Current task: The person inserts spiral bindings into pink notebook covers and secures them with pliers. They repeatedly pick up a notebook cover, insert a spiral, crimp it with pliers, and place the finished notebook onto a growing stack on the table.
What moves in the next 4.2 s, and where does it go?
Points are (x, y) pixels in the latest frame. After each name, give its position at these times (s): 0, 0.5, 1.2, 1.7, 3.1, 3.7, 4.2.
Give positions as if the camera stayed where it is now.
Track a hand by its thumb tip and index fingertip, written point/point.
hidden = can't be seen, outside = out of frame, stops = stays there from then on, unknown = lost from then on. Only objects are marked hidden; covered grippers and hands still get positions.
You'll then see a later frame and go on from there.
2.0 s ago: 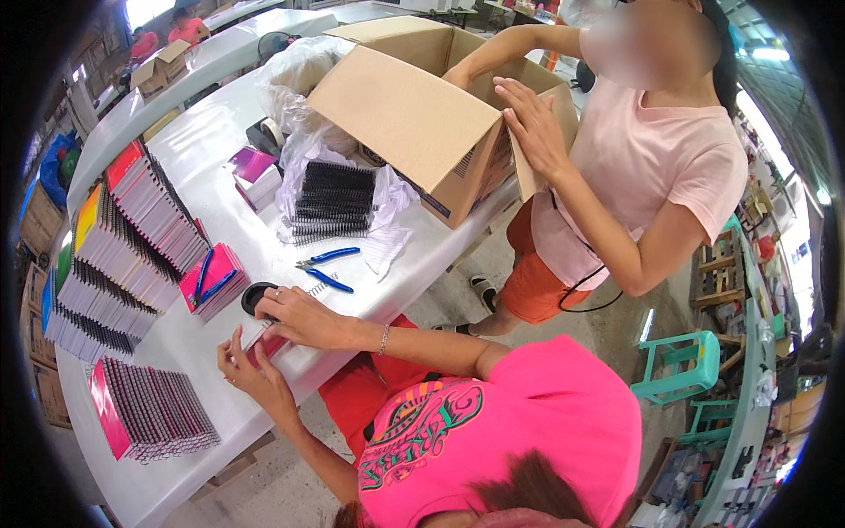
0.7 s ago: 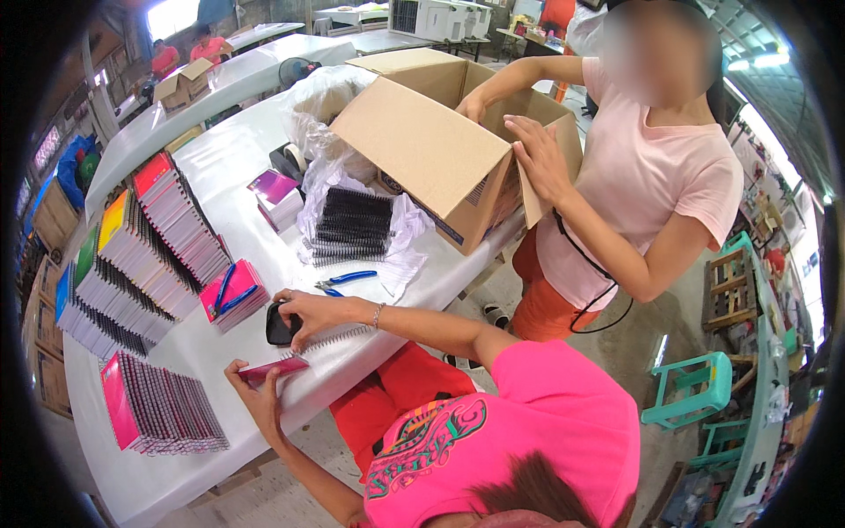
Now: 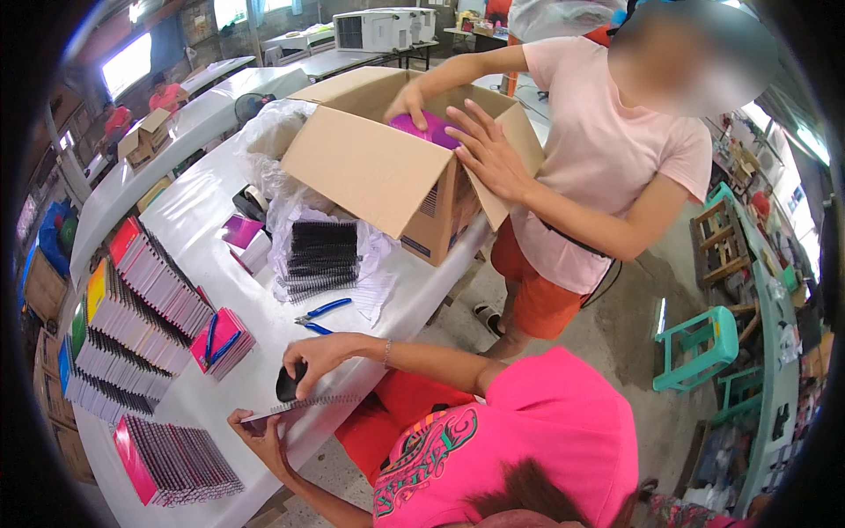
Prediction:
pink pocket notebook: (273, 418) (264, 419) (264, 418) (269, 420) (290, 387) (292, 378) (293, 376)
black rubber pad tool: (291, 381) (276, 403) (262, 412) (260, 412) (275, 337) (278, 344) (278, 344)
blue-handled pliers: (318, 318) (318, 318) (318, 318) (318, 318) (318, 318) (327, 306) (307, 407)
black spiral coil: (323, 401) (314, 389) (301, 407) (288, 412) (281, 379) (284, 366) (283, 365)
left hand: (275, 414)/(247, 414) (274, 414)/(246, 412) (273, 414)/(243, 409) (273, 415)/(227, 404) (274, 399)/(265, 392) stops
right hand: (301, 396)/(299, 381) (289, 402)/(285, 394) (281, 414)/(276, 406) (279, 426)/(273, 404) (282, 384)/(267, 371) (336, 323)/(335, 285) (330, 424)/(304, 388)

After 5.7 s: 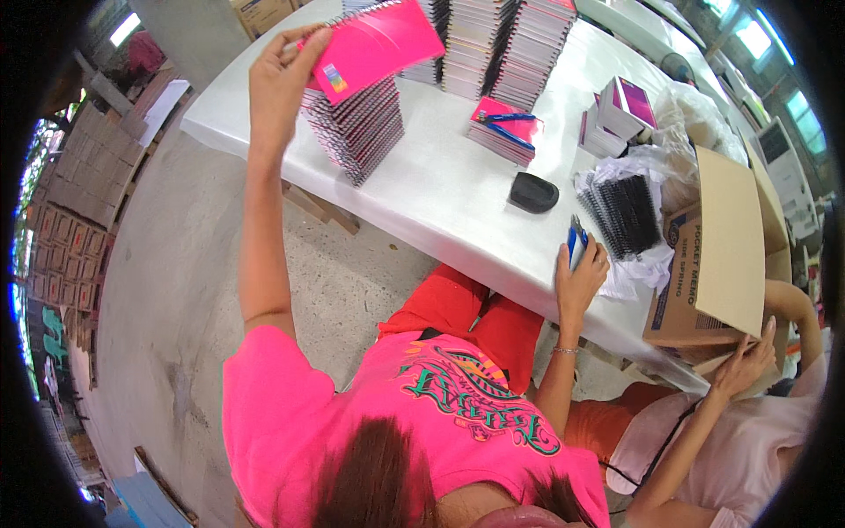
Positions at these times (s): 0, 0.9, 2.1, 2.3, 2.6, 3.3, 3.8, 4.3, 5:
pink pocket notebook: (375, 49) (333, 62) stops
pink pocket notebook: (507, 123) (507, 123) (507, 123) (507, 123) (504, 123) (462, 78) (496, 202) stops
blue-handled pliers: (503, 125) (503, 125) (503, 125) (503, 125) (503, 125) (522, 123) (516, 125) stops
black spiral coil: (354, 15) (317, 47) stops
left hand: (325, 34)/(323, 29) (290, 59)/(292, 66) (251, 54)/(273, 43) (400, 72)/(406, 64) (487, 101)/(472, 94) (452, 74)/(438, 69) (482, 193)/(479, 165) (499, 211)/(514, 200) (529, 223)/(512, 200)

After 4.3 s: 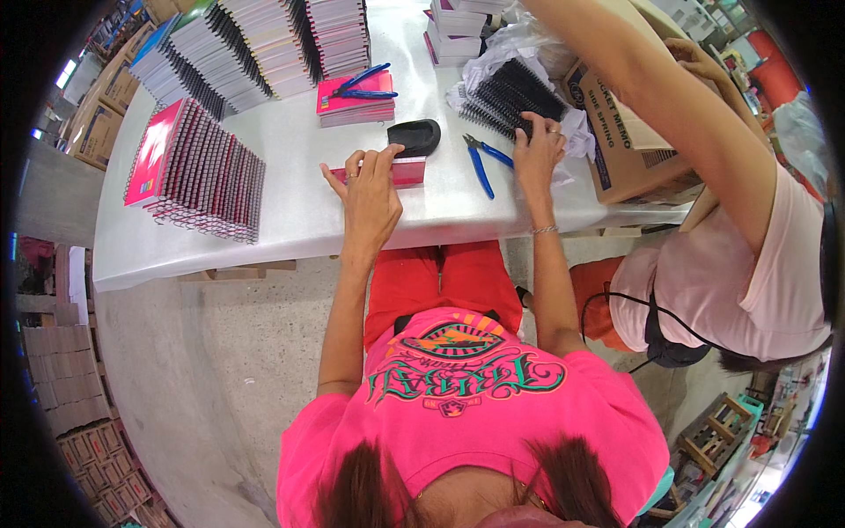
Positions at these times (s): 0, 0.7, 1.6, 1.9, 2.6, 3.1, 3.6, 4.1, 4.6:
pink pocket notebook: (384, 172) (382, 174) (372, 185) (373, 181) (375, 177) (374, 176) (373, 178) (373, 176) (383, 166)
left hand: (390, 177)/(397, 158) (425, 170)/(396, 160) (416, 177)/(389, 171) (416, 177)/(390, 169) (417, 177)/(390, 166) (411, 173)/(388, 163) (405, 171)/(388, 164) (408, 168)/(387, 162) (423, 166)/(399, 159)
right hand: (523, 134)/(525, 115) (552, 131)/(561, 122) (438, 166)/(436, 154) (427, 170)/(422, 157) (425, 176)/(426, 164) (420, 165)/(421, 159) (427, 170)/(425, 157) (430, 163)/(427, 154) (431, 158)/(427, 152)

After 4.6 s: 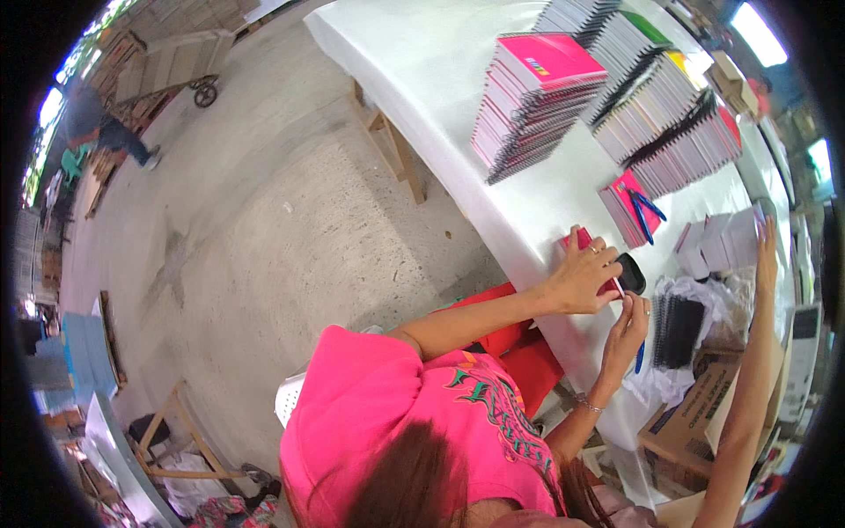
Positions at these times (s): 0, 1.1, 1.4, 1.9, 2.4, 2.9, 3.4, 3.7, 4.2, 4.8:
pink pocket notebook: (594, 260) (581, 246) (570, 245) (563, 240) (567, 248) (565, 247) (566, 245) (567, 248) (569, 255) (591, 271)
black rubber pad tool: (631, 273) (630, 274) (621, 275) (602, 279) (615, 284) (606, 265) (612, 250) (609, 249) (601, 241) (623, 260)
blue-handled pliers: (640, 354) (640, 354) (640, 354) (640, 354) (640, 354) (640, 354) (640, 354) (640, 354) (640, 354) (640, 330)
black spiral coil: (636, 306) (615, 317) (602, 310) (587, 319) (601, 310) (593, 302) (587, 283) (586, 279) (581, 270) (605, 268)
left hand: (614, 295)/(611, 273) (578, 247)/(582, 218) (576, 259)/(578, 202) (569, 263)/(575, 196) (570, 264)/(578, 203) (565, 259)/(576, 204) (565, 259)/(579, 207) (564, 259)/(583, 209) (571, 267)/(586, 213) (584, 249)/(583, 236)
right hand: (625, 299)/(626, 292) (614, 278)/(632, 265) (604, 279)/(626, 268) (600, 294)/(593, 277) (613, 294)/(604, 276) (590, 284)/(590, 264) (585, 266)/(588, 247) (580, 267)/(583, 244) (589, 251)/(590, 239) (614, 323)/(642, 323)

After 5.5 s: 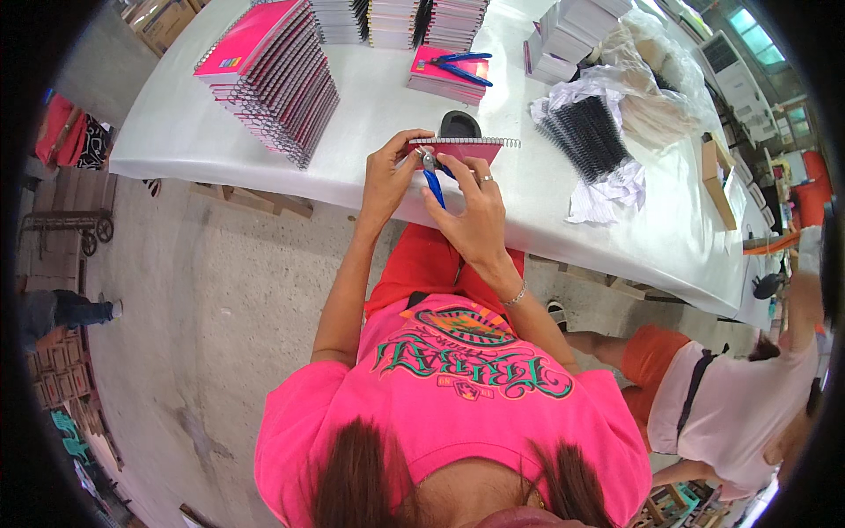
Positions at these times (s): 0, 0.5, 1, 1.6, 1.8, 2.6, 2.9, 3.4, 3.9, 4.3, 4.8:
pink pocket notebook: (457, 153) (459, 154) (459, 145) (299, 35) (252, 13) (252, 42) (242, 45) (252, 30) stops
pink pocket notebook: (450, 67) (450, 67) (450, 67) (450, 67) (450, 67) (450, 67) (450, 67) (450, 67) (443, 61) (419, 35) (438, 56)
blue-handled pliers: (436, 174) (428, 176) (448, 197) (538, 156) (538, 154) (538, 157) (536, 156) (554, 166) stops
blue-handled pliers: (457, 65) (457, 65) (457, 65) (457, 65) (457, 65) (457, 65) (457, 65) (461, 61) (473, 58) (485, 48) (479, 67)
black spiral coil: (465, 141) (467, 139) (470, 133) hidden hidden hidden hidden (231, 28) stops
left hand: (425, 150)/(429, 134) (420, 151)/(428, 140) (430, 153)/(435, 134) outside outside outside/(321, 8) outside (434, 49)/(418, 56) (417, 52)/(411, 60) (389, 28)/(380, 29) (378, 55)/(373, 51)
right hand: (430, 192)/(445, 157) (426, 191)/(439, 160) (465, 176)/(442, 183) (535, 164)/(544, 146) (536, 163)/(544, 146) (536, 165)/(545, 148) (532, 164)/(541, 147) (480, 82)/(484, 71) (487, 77)/(490, 71) (494, 74)/(496, 67) (471, 121)/(476, 106)

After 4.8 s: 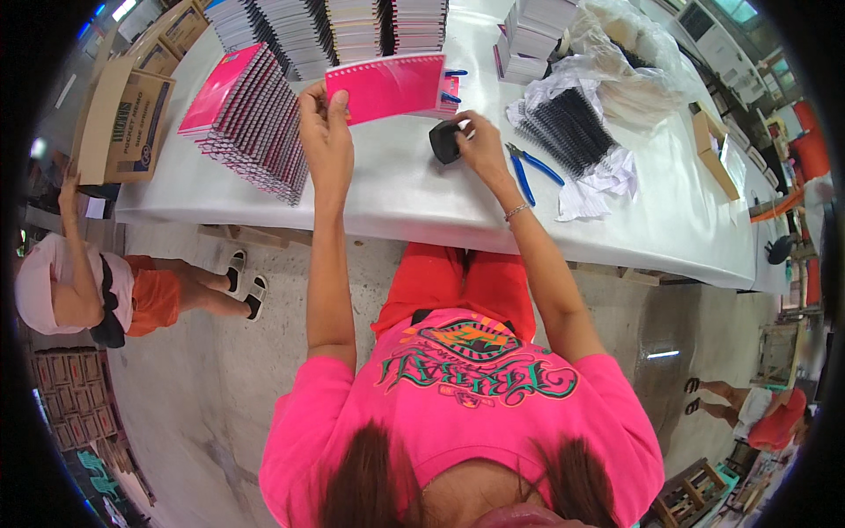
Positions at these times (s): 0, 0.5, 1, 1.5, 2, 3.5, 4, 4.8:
pink pocket notebook: (384, 88) (455, 170) (458, 172) (456, 174) (454, 176) (464, 179) (437, 176) (435, 175)
black rubber pad tool: (446, 141) (472, 133) (472, 133) (472, 133) (472, 133) (472, 133) (469, 132) (484, 162)
black spiral coil: hidden hidden hidden (601, 161) (520, 173) (518, 187) (504, 192) (493, 198)
left hand: (342, 90)/(339, 87) (420, 166)/(407, 147) (457, 172)/(463, 161) (501, 185)/(468, 160) (496, 181)/(470, 162) (456, 174)/(437, 144) (441, 178)/(413, 148) (449, 183)/(415, 142)
right hand: (451, 135)/(454, 119) (477, 174)/(477, 157) (591, 153)/(593, 135) (612, 143)/(615, 139) (515, 177)/(516, 164) (483, 176)/(485, 176) (466, 155)/(469, 133) (490, 179)/(500, 173)

